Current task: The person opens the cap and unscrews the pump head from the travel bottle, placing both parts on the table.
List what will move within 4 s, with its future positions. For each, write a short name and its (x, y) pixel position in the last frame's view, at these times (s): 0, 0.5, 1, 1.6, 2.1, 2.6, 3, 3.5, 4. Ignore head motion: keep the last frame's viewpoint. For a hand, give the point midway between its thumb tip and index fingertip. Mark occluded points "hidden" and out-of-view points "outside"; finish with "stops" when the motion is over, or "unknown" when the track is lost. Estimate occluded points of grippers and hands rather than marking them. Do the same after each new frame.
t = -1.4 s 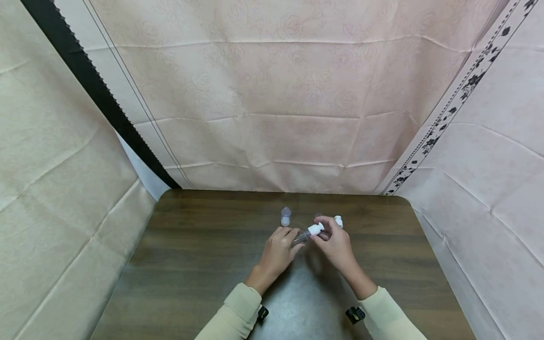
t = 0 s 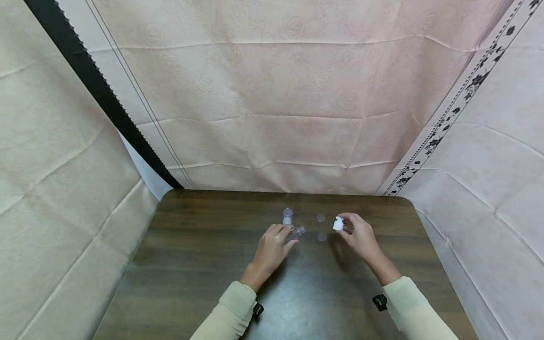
white pump head: (338, 225) (342, 234) (344, 241) (345, 244) stops
right hand: (337, 224) (339, 233) (342, 241) (343, 243) (342, 243) (342, 242) (341, 242) (337, 247) (334, 250)

